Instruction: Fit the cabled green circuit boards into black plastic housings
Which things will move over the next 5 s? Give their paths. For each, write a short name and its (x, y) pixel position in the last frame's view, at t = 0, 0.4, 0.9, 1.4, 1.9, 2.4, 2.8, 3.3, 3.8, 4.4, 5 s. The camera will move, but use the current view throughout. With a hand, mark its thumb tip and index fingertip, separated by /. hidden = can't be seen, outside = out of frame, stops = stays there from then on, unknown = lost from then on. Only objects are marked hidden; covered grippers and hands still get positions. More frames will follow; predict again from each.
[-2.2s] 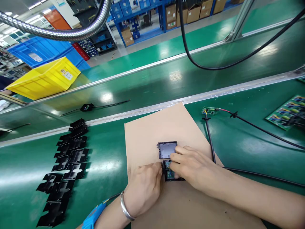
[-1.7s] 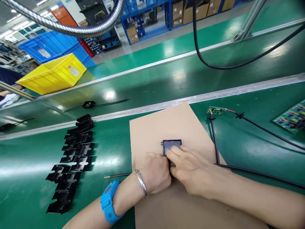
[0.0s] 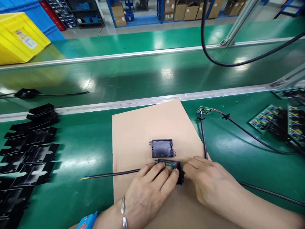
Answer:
black housing with cabled circuit board: (170, 171) (170, 171) (172, 172) (172, 171) (172, 172) (172, 171) (174, 170) (173, 176) (169, 171) (175, 174) (183, 28)
left hand: (168, 184)/(177, 173) (169, 186)/(178, 172) (166, 186)/(172, 178) (166, 187)/(173, 176) (166, 192)/(176, 179) (166, 193)/(179, 175) (173, 196)/(183, 170) (146, 177)/(153, 168) (155, 175)/(159, 176) (150, 180)/(153, 176) (135, 82)/(135, 81)
right hand: (198, 178)/(187, 181) (190, 172)/(185, 174) (194, 176)/(185, 178) (190, 179)/(182, 171) (184, 174)/(181, 169) (193, 176)/(183, 164) (193, 172)/(183, 170) (189, 178)/(176, 170) (158, 194)/(160, 187) (193, 176)/(183, 166) (202, 61)/(193, 64)

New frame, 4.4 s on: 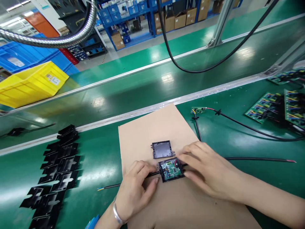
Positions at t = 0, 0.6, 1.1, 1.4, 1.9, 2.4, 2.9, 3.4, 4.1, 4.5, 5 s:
black housing with cabled circuit board: (171, 169) (139, 72) (118, 88) stops
black plastic housing: (162, 149) (162, 149) (170, 170) (177, 206) (177, 206) (175, 187) (172, 181) (174, 181) (176, 183) (173, 186) (178, 182)
cabled green circuit board: (198, 111) (198, 111) (194, 121) (174, 152) (176, 179) (176, 179) (174, 178) (173, 177) (174, 178) (171, 180) (177, 176)
left hand: (153, 178)/(156, 174) (132, 97)/(132, 96) (171, 183)/(169, 151) (186, 164)/(189, 164) (169, 197)/(167, 189) (168, 195)/(170, 167) (170, 194)/(171, 167) (164, 184)/(162, 189) (160, 182)/(165, 175) (161, 178)/(168, 182) (168, 191)/(174, 185)
right hand: (190, 171)/(180, 163) (180, 71)/(175, 74) (207, 118)/(207, 124) (186, 145)/(187, 149) (187, 181)/(191, 185) (186, 176)/(185, 179) (185, 175)/(180, 179) (180, 176)/(180, 182) (178, 178)/(177, 179) (171, 176)/(166, 169) (184, 177)/(181, 177)

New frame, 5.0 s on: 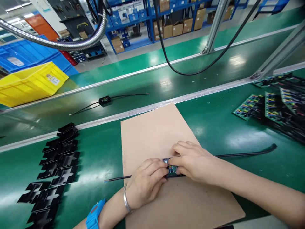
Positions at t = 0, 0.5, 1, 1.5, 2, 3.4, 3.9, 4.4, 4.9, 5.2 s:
cabled green circuit board: (172, 168) (172, 168) (176, 164) (175, 164) (176, 163) (176, 164) (177, 164) (176, 164) (175, 161) (175, 161)
left hand: (164, 179)/(170, 174) (165, 176)/(171, 173) (174, 176)/(182, 170) (171, 175)/(181, 172) (176, 176)/(182, 173) (168, 176)/(175, 162) (175, 179)/(179, 168) (176, 176)/(179, 169) (177, 176)/(182, 162) (177, 179)/(182, 161)
right hand: (178, 168)/(176, 168) (178, 168)/(173, 165) (197, 162)/(192, 167) (198, 165)/(191, 169) (193, 165)/(190, 167) (193, 164)/(187, 168) (192, 161)/(186, 164) (197, 164)/(186, 166) (194, 164)/(189, 168) (190, 160)/(186, 163)

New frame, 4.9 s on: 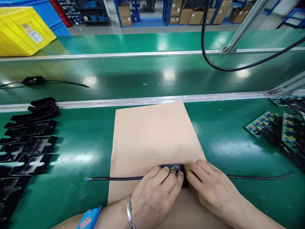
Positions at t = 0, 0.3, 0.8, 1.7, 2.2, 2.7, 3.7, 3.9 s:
black plastic housing: (174, 175) (173, 174) (172, 175) (169, 173) (155, 143) (86, 78) stops
cabled green circuit board: (174, 171) (173, 170) (172, 171) (167, 169) (155, 143) (85, 76) stops
left hand: (176, 191)/(184, 175) (174, 193)/(183, 173) (168, 190)/(183, 177) (155, 175)/(158, 177) (136, 138)/(141, 140) (90, 142)/(96, 131) outside outside
right hand: (196, 178)/(189, 182) (193, 174)/(187, 177) (194, 175)/(193, 184) (164, 191)/(162, 179) (207, 147)/(200, 142) (129, 113)/(133, 112) outside outside

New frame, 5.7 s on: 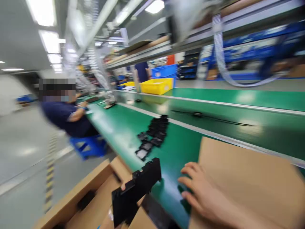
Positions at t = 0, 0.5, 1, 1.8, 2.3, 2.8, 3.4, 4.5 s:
bunch of black plastic housings: hidden (229, 182) (239, 189) (263, 207) stops
right hand: (183, 189)/(179, 182) outside unknown

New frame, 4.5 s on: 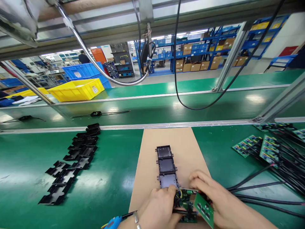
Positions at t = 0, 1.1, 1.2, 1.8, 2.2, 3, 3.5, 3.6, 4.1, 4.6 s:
panel of cabled green circuit boards: (191, 204) (162, 157) (160, 152) (160, 146) (158, 150) (160, 151) (162, 151) (162, 151) (163, 152) (161, 154)
left hand: (177, 214)/(176, 198) (161, 156)/(161, 161) (161, 151)/(159, 156) (153, 150)/(158, 143) (156, 156)/(160, 145) (156, 158)/(161, 146) (154, 151)/(158, 154) (154, 151)/(157, 155) (155, 153)/(161, 151) (154, 154)/(158, 158)
right hand: (201, 199)/(197, 198) (170, 151)/(172, 156) (170, 151)/(169, 154) (165, 148)/(161, 146) (164, 151)/(164, 151) (165, 155)/(165, 153) (165, 154)/(168, 155) (165, 153)/(169, 155) (162, 155)/(162, 147) (160, 150)/(157, 148)

